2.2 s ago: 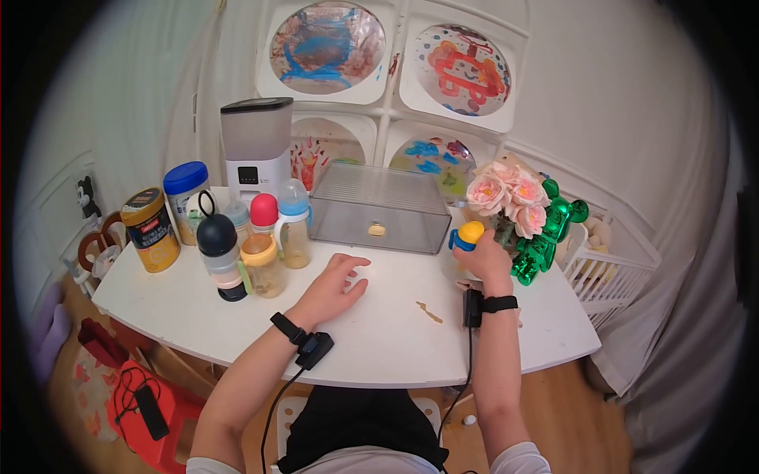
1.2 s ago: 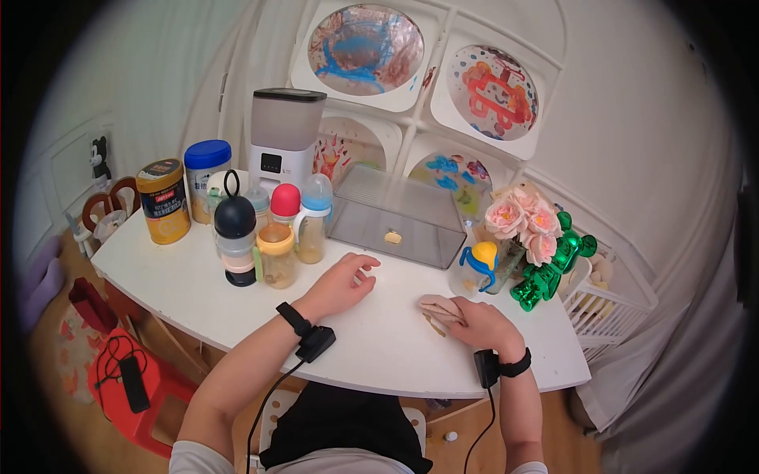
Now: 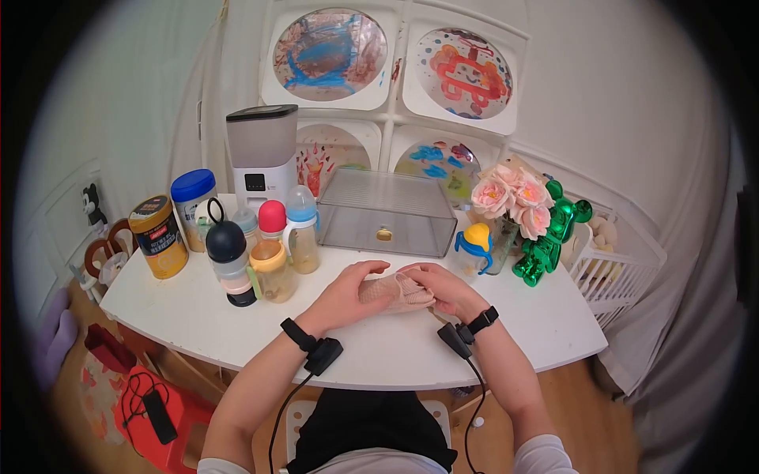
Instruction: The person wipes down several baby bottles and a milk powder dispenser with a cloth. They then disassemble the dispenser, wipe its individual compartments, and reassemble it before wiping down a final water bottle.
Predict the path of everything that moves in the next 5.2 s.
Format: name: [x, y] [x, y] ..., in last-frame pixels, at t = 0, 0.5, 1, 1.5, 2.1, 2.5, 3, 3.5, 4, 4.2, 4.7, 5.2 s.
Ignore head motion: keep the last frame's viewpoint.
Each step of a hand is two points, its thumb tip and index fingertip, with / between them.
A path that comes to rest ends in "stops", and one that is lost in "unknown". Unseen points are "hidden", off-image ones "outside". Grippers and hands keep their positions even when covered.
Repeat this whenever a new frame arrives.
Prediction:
pink cloth: [396, 294] [390, 280] [396, 297] [401, 296] [419, 279] [406, 307] [407, 332] [411, 325] [411, 342] [404, 344] stops
left hand: [383, 291]/[384, 263] [338, 261]/[326, 241] [338, 280]/[352, 253] [373, 318]/[377, 285] [375, 288]/[366, 281] [348, 329]/[350, 316] [341, 334]/[362, 327] [354, 268]/[355, 261] [341, 314]/[348, 308] [336, 329]/[344, 322] [334, 314]/[343, 307] [323, 346]/[338, 332]
right hand: [405, 267]/[396, 273] [415, 286]/[422, 280] [406, 323]/[412, 290] [421, 331]/[412, 304] [424, 294]/[422, 282] [436, 327]/[425, 313] [459, 341]/[450, 329] [453, 283]/[453, 279] [462, 315]/[454, 309] [461, 323]/[453, 317] [465, 321]/[459, 313] [463, 341]/[457, 331]

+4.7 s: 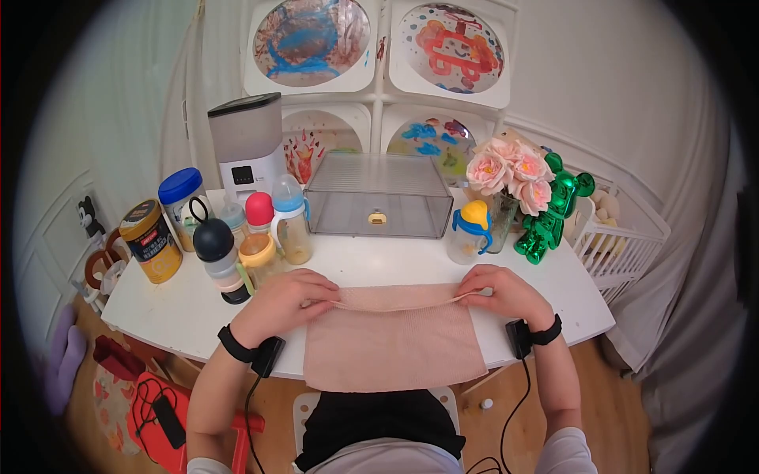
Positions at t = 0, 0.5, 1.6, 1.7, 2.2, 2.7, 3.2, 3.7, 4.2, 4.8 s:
pink cloth: [394, 339] [392, 340] [394, 330] [391, 316] [391, 313] [394, 311] [394, 311] [400, 321] [385, 335] [379, 339]
left hand: [327, 306]/[336, 297] [319, 340]/[334, 324] [317, 352]/[322, 337] [316, 326]/[315, 321] [322, 308]/[314, 296] [377, 359]/[385, 316] [386, 363]/[390, 326] [385, 358]/[389, 317] [371, 376]/[381, 343] [358, 394]/[376, 370]
right hand: [465, 305]/[459, 296] [464, 326]/[458, 315] [474, 341]/[471, 329] [472, 323]/[471, 316] [457, 305]/[467, 309] [459, 305]/[469, 309] [437, 300]/[442, 287] [437, 335]/[441, 347] [435, 351]/[422, 363] [422, 379]/[397, 369]

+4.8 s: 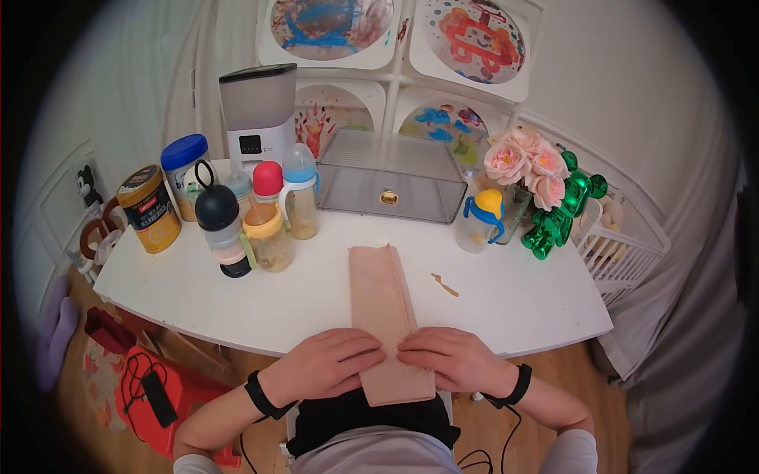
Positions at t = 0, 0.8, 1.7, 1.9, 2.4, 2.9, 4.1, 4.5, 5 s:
pink cloth: [387, 322] [386, 299] [385, 301] [386, 302] [390, 295] [393, 291] [395, 278] [393, 280] [395, 290]
left hand: [361, 379]/[382, 354] [384, 342]/[351, 273] [359, 323]/[357, 291] [350, 331]/[366, 300] [363, 348]/[384, 295] [368, 323]/[378, 297] [376, 281]/[360, 257] [380, 264]/[357, 254] [388, 273]/[387, 271]
right hand: [427, 367]/[404, 355] [406, 308]/[407, 308] [404, 313]/[401, 313] [402, 309]/[400, 315] [404, 300]/[414, 318] [437, 300]/[433, 279] [410, 269]/[413, 276] [404, 262]/[419, 282] [407, 272]/[410, 282]

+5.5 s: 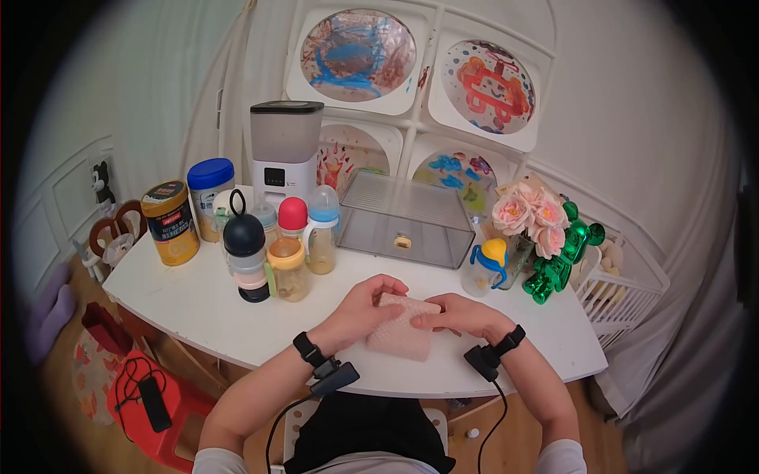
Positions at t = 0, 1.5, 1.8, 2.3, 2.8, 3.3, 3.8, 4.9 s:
pink cloth: [402, 328] [408, 261] [409, 271] [413, 301] [407, 290] [418, 275] [424, 267] [416, 244]
baby bottle with light blue collar and white handles: [321, 230] [321, 230] [321, 230] [321, 230] [327, 244] [372, 250] [379, 254] [389, 285]
left hand: [401, 308]/[403, 292] [399, 261]/[399, 243] [406, 270]/[405, 242] [412, 291]/[408, 242] [340, 210]/[324, 172] [403, 247]/[393, 199] [393, 267]/[382, 222] [384, 253]/[402, 270]
right hand: [414, 322]/[414, 312] [431, 252]/[432, 236] [428, 264]/[416, 241] [412, 290]/[396, 287] [409, 283]/[400, 281] [422, 265]/[412, 262] [430, 256]/[419, 254] [428, 264]/[416, 229]

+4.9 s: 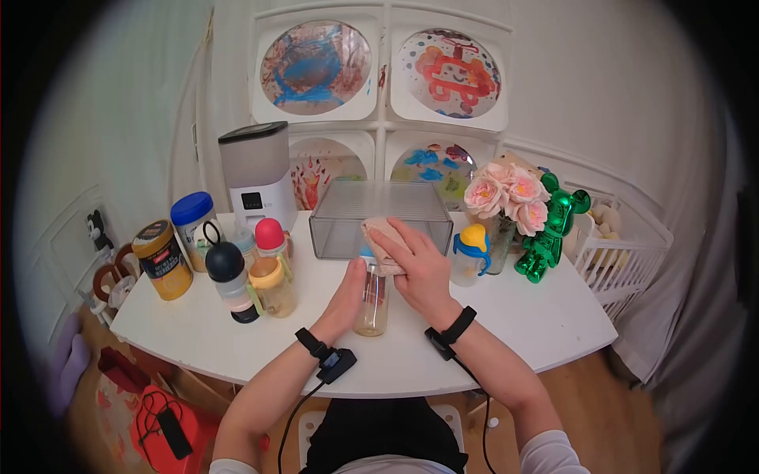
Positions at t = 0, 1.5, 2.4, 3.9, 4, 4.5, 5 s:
pink cloth: [383, 244] [379, 298] [418, 239] [412, 258] [423, 244] [411, 245] [396, 262]
baby bottle with light blue collar and white handles: [372, 288] [323, 263] [375, 281] [341, 258] [352, 263] [371, 272] [357, 265]
left hand: [356, 258]/[381, 271] [295, 251]/[337, 241] [355, 257]/[383, 262] [301, 240]/[346, 236] [316, 244]/[357, 244] [368, 268]/[359, 249] [350, 265]/[343, 245]
right hand: [400, 262]/[378, 230] [399, 311]/[376, 309] [423, 256]/[407, 230] [417, 271]/[401, 263] [425, 251]/[415, 229] [404, 260]/[408, 224] [396, 272]/[389, 251]

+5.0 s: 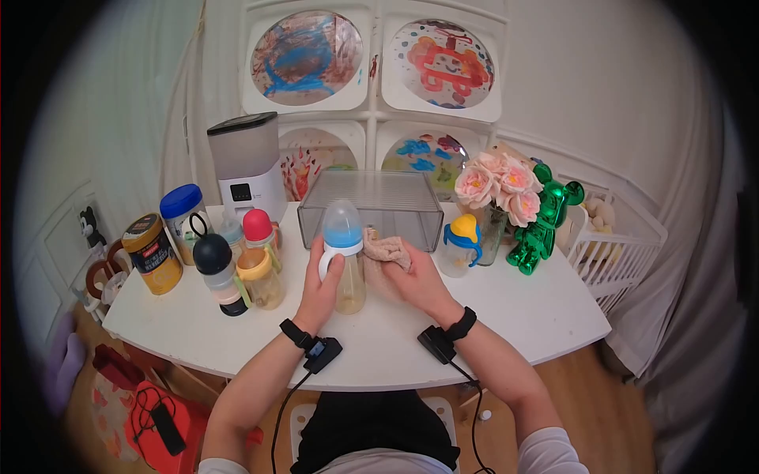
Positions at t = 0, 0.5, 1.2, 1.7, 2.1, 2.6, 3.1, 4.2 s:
pink cloth: [384, 252] [388, 277] [376, 278] [371, 277] [380, 314] [377, 305] [386, 269] [364, 271]
baby bottle with light blue collar and white handles: [345, 256] [349, 262] [320, 253] [315, 254] [349, 267] [348, 253] [336, 249] [335, 257]
left hand: [337, 255]/[330, 235] [341, 266]/[336, 243] [279, 240]/[304, 226] [281, 239]/[313, 237] [309, 243]/[314, 238] [315, 241]/[311, 226] [354, 256]/[312, 219] [308, 241]/[321, 233]
right hand: [384, 263]/[377, 241] [382, 268]/[371, 263] [379, 290]/[368, 268] [371, 298]/[359, 260] [365, 294]/[349, 274] [369, 283]/[357, 284] [386, 262]/[379, 253] [386, 290]/[349, 274]

